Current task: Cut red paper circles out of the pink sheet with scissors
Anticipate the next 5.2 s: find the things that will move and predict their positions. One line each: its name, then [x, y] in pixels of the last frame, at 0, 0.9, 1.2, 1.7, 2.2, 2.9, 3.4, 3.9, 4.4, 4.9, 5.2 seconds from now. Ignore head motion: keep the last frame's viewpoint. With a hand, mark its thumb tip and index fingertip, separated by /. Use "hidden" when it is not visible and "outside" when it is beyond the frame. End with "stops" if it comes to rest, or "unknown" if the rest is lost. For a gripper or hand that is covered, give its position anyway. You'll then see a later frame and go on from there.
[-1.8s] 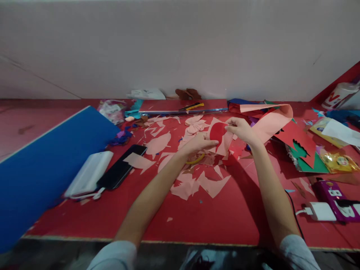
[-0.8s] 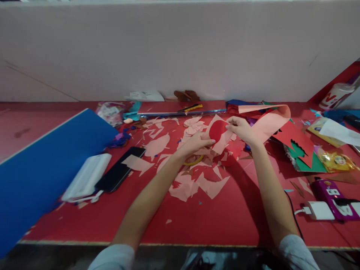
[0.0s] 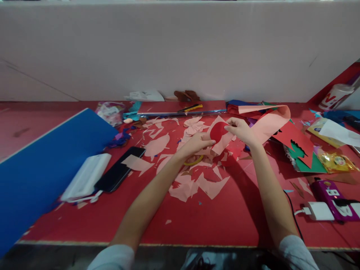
pink paper with red cutout: [220, 134] [218, 138] [218, 136] [221, 129] [222, 128] [227, 125] [230, 124] [230, 124] [221, 141] [217, 159] [212, 151]
yellow-handled scissors: [195, 161] [195, 161] [195, 161] [195, 161] [195, 161] [195, 161] [195, 161] [195, 161] [198, 151] stops
pink paper scrap: hidden hidden hidden [204, 151] [204, 151] [204, 140] [189, 127] [176, 135] stops
left hand: [216, 143]/[210, 145] [210, 146]/[207, 147] [211, 142]/[205, 146] [210, 139]/[207, 142] [208, 137]/[206, 140] [198, 152]/[196, 143] [177, 137]/[181, 135] [193, 146]/[190, 144] [198, 144]/[201, 144] [213, 155]/[210, 159] [208, 149]/[201, 155]
right hand: [225, 127]/[227, 129] [221, 137]/[221, 139] [221, 134]/[221, 136] [225, 128]/[229, 131] [227, 126]/[230, 129] [234, 123]/[237, 128] [236, 122]/[236, 125] [236, 123]/[237, 127] [226, 136]/[227, 140] [219, 154]/[219, 157] [224, 149]/[226, 147]

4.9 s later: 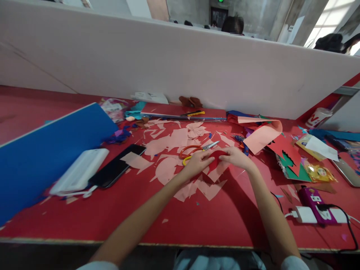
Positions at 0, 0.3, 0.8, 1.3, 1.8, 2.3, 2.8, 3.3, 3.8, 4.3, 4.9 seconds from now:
pink paper with red cutout: [217, 162] [214, 154] [219, 158] [222, 160] [226, 157] [235, 150] [244, 138] [243, 142] stops
yellow-handled scissors: [198, 151] [198, 151] [198, 151] [198, 151] [202, 152] [201, 148] [206, 151] [212, 160] stops
left hand: [214, 158]/[211, 162] [209, 152]/[202, 158] [214, 157]/[205, 162] [216, 159]/[208, 165] [202, 154]/[201, 154] [200, 152]/[196, 148] [203, 159]/[207, 147] [213, 164]/[215, 155] [213, 165]/[216, 157] stops
right hand: [220, 157]/[220, 160] [225, 153]/[226, 151] [217, 162]/[216, 161] [221, 161]/[220, 162] [227, 158]/[229, 164] [236, 151]/[234, 153] [245, 140]/[241, 142] [243, 144]/[240, 144] stops

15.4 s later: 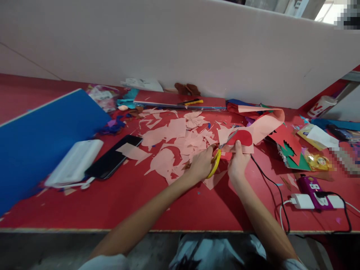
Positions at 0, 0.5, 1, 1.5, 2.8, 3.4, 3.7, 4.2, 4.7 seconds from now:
right hand: [239, 141]/[239, 138] [240, 141]/[239, 138] [240, 141]/[239, 138] [239, 141]/[239, 138] [239, 139]/[237, 137] [236, 138]/[233, 138] stops

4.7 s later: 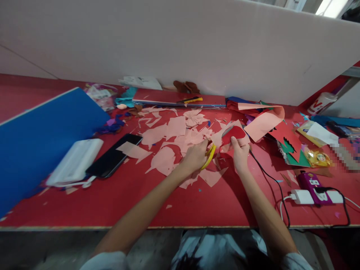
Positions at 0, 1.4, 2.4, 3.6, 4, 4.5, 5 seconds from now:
yellow-handled scissors: [213, 149] [211, 148] [210, 149] [210, 145] [209, 144] stops
left hand: [212, 151]/[209, 146] [210, 148]/[209, 140] [210, 148]/[210, 142] [208, 147]/[210, 140] [207, 146]/[209, 140] [206, 148]/[209, 138] [206, 148]/[209, 139]
right hand: [233, 137]/[231, 136] [232, 137]/[229, 136] [232, 137]/[229, 136] [229, 139]/[226, 135] [230, 139]/[227, 135] [229, 141]/[225, 138] [228, 142]/[224, 138]

